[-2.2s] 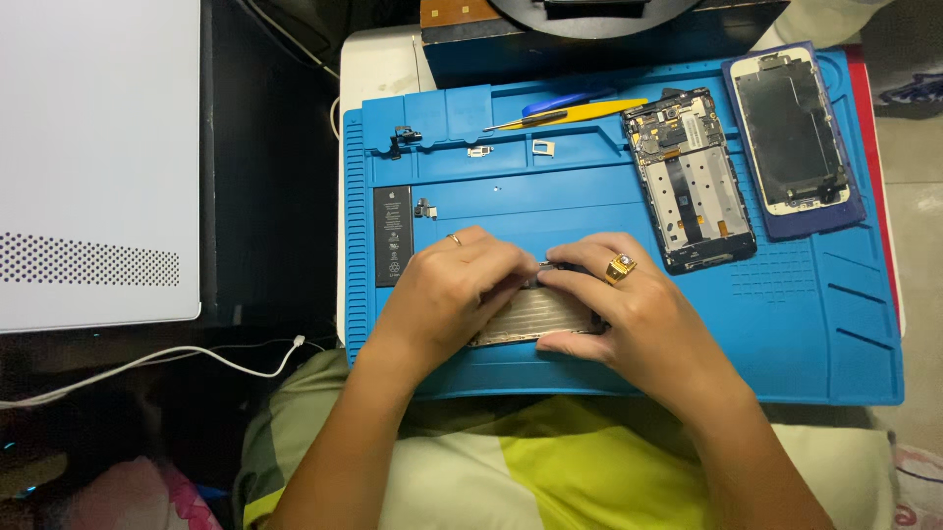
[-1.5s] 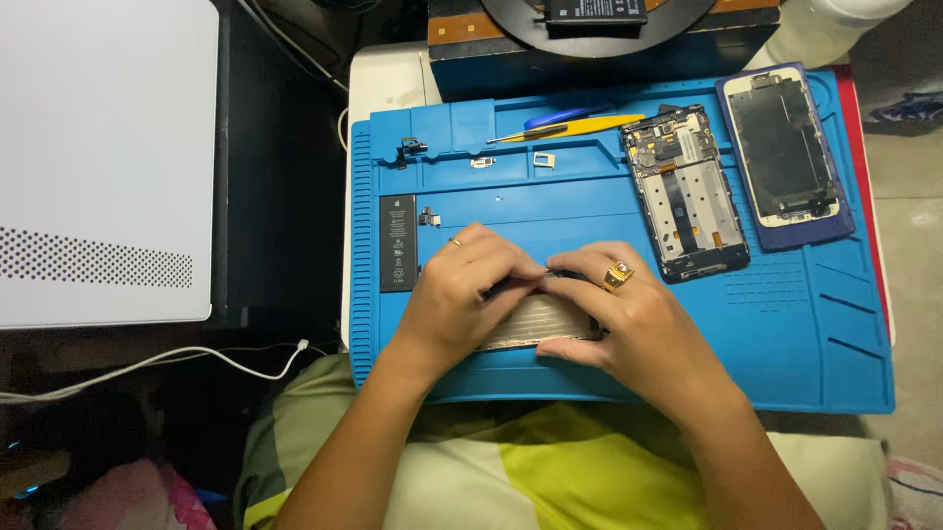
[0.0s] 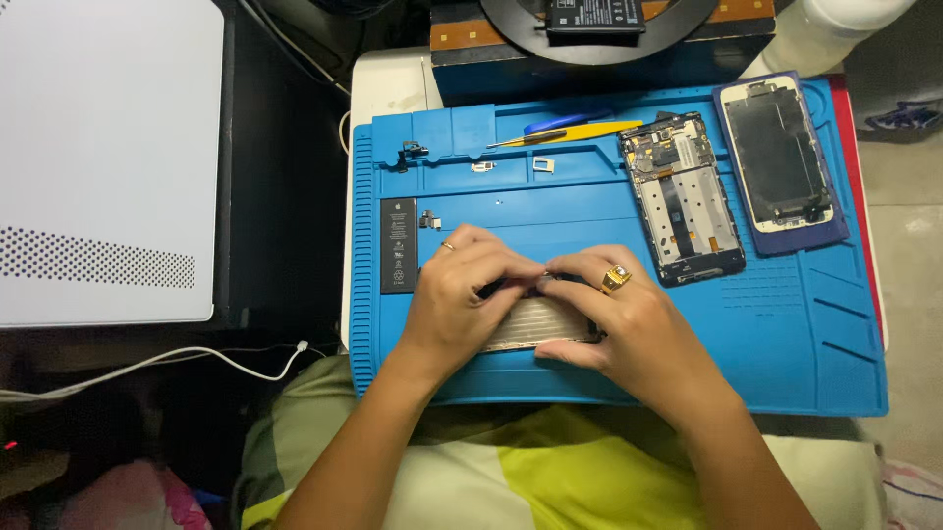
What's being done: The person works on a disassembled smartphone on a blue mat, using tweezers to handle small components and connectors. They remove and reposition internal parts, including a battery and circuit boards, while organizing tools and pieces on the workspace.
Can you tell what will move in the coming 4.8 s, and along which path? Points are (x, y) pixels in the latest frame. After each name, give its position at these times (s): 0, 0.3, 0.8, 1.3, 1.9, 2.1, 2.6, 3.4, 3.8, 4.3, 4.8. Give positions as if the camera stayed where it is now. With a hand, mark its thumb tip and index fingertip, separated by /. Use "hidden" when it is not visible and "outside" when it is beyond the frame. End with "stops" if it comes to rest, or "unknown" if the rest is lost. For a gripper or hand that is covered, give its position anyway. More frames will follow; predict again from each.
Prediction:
left hand: (528, 277)/(538, 275) (544, 283)/(537, 281) (539, 281)/(540, 278) (524, 281)/(544, 276) (542, 279)/(537, 278) (530, 280)/(536, 273) (526, 274)/(527, 269) (529, 274)/(529, 271) (528, 283)/(525, 287) (527, 289)/(527, 291) (494, 205)/(496, 197)

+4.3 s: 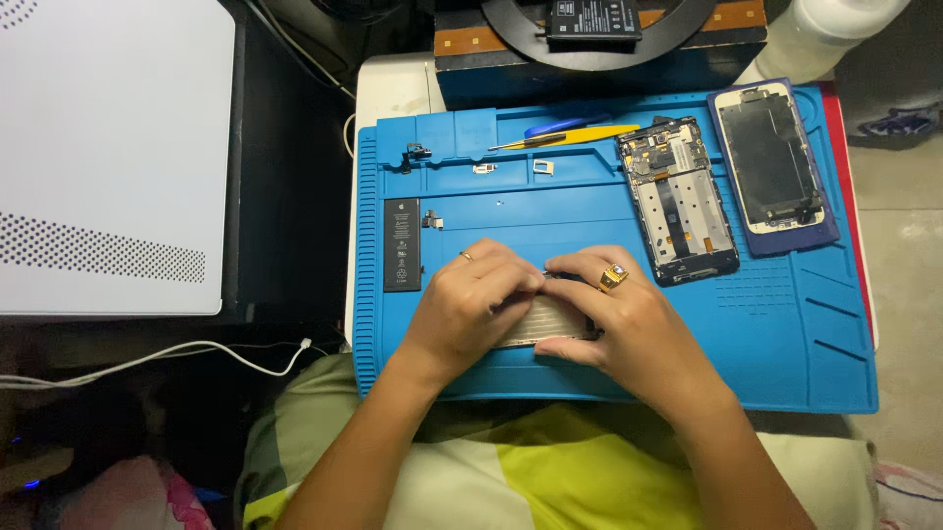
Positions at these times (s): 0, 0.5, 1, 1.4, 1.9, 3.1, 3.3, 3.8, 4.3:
left hand: (529, 287)/(528, 288) (496, 205)/(499, 197) (497, 206)/(498, 204) (502, 205)/(502, 208) (539, 274)/(531, 268) stops
right hand: (538, 348)/(540, 282) (532, 340)/(540, 276) (533, 339)/(544, 276) (534, 338)/(543, 275) (544, 285)/(549, 273) stops

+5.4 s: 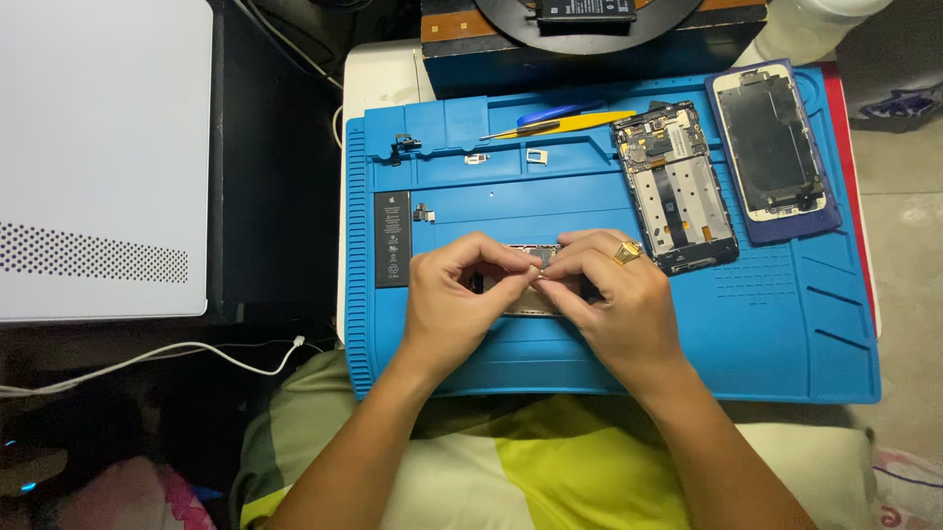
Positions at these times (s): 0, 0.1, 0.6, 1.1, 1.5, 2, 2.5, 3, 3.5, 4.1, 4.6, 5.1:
tiny metal bracket: (538, 272) (538, 273) (532, 268) (442, 244) (451, 246) (457, 248) (457, 246) (460, 248) hidden hidden hidden hidden
left hand: (534, 273)/(530, 264) (535, 272)/(531, 265) (527, 268)/(519, 256) (428, 238)/(427, 236) (445, 246)/(446, 243) (447, 258)/(447, 254) (450, 258)/(450, 254) (453, 260)/(451, 256) (455, 263)/(461, 256) (461, 264)/(467, 250) (470, 263)/(466, 252) (453, 266)/(466, 257)
right hand: (539, 275)/(548, 276) (539, 275)/(548, 276) (524, 289)/(536, 260) (528, 319)/(530, 261) (504, 313)/(496, 266) (509, 307)/(511, 260) stops

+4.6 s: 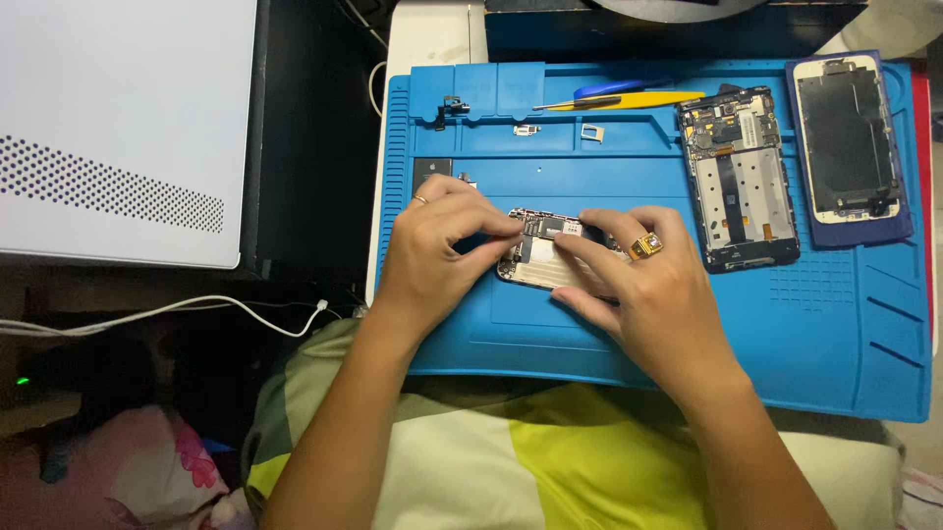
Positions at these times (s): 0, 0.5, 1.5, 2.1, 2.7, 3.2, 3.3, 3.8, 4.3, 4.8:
tiny metal bracket: hidden hidden hidden hidden (530, 170) (552, 211) (557, 220) (566, 225) stops
left hand: (517, 239)/(517, 227) (499, 240)/(516, 231) (483, 201)/(488, 202) (513, 179)/(508, 173) (524, 173)/(516, 175) (545, 209)/(547, 201) (552, 222)/(551, 215) stops
right hand: (557, 286)/(564, 237) (555, 287)/(562, 238) (537, 272)/(518, 255) (531, 275)/(519, 252) (529, 271)/(528, 248) (575, 224)/(586, 206) (575, 224)/(583, 208) (573, 228)/(585, 222) (576, 226)/(583, 229) (571, 230)/(579, 230)

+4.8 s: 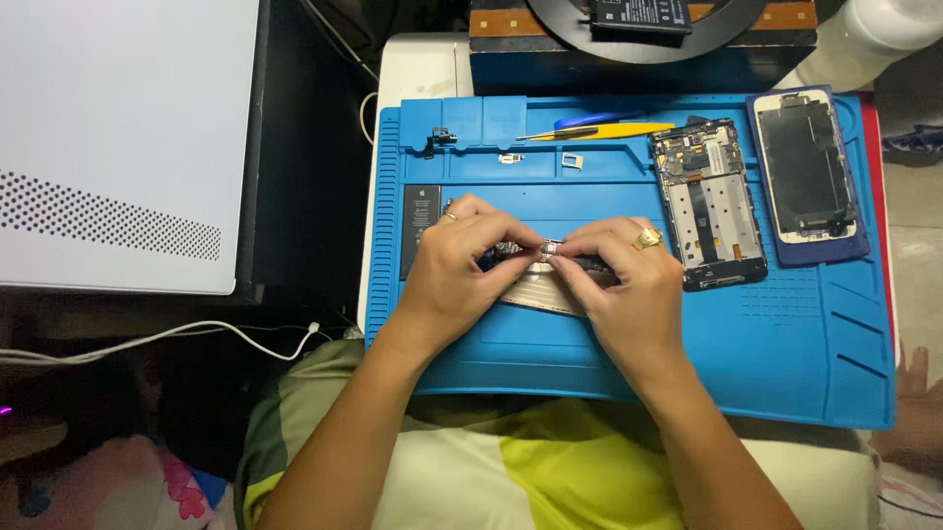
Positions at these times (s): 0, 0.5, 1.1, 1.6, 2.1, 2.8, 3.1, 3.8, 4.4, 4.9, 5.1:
tiny metal bracket: (545, 252) (546, 253) (545, 253) (549, 253) (548, 250) (507, 250) (505, 251) (504, 266) stops
left hand: (533, 251)/(538, 241) (532, 252)/(539, 242) (529, 252)/(539, 243) (538, 255)/(548, 248) (538, 253)/(548, 243) (484, 264)/(505, 252) (484, 264)/(505, 252) (489, 270)/(496, 270) stops
right hand: (552, 255)/(560, 255) (553, 255)/(558, 257) (550, 257)/(558, 259) (554, 254)/(559, 258) (552, 260)/(556, 247) (524, 289)/(523, 266) stops

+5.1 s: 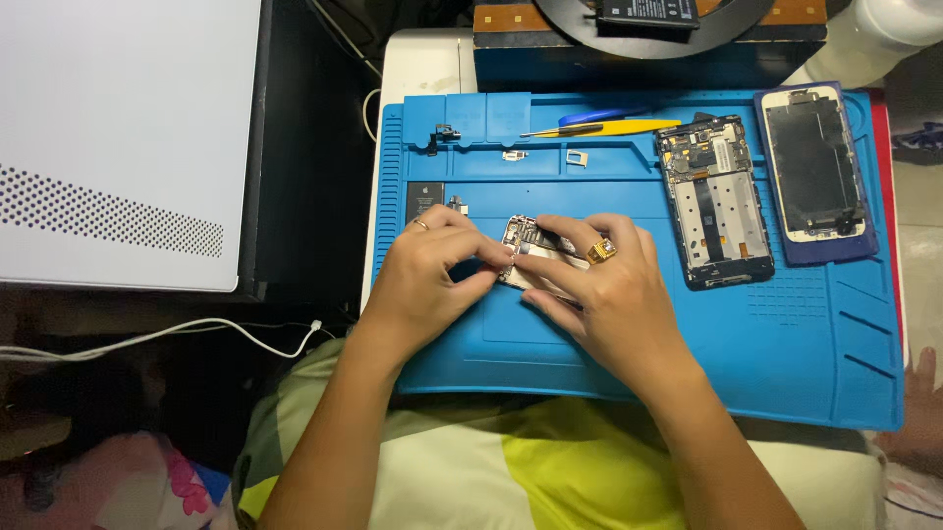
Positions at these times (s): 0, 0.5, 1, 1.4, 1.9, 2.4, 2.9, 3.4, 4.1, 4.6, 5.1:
tiny metal bracket: (513, 258) (503, 253) (503, 258) (509, 263) (511, 262) (514, 260) hidden hidden hidden (644, 405) hidden
left hand: (497, 261)/(507, 262) (490, 250)/(500, 243) (489, 260)/(493, 255) (491, 266)/(497, 261) (503, 263)/(512, 260) (501, 262)/(513, 255) (514, 274)/(517, 270) (470, 466)/(470, 452) outside outside outside
right hand: (528, 288)/(526, 267) (528, 288)/(526, 267) (529, 288)/(527, 267) (528, 288)/(529, 266) (526, 287)/(526, 267) (529, 287)/(528, 267) (530, 292)/(518, 260) (548, 372)/(548, 397) (628, 350)/(616, 366) (629, 407)/(610, 422) (619, 395)/(605, 420)

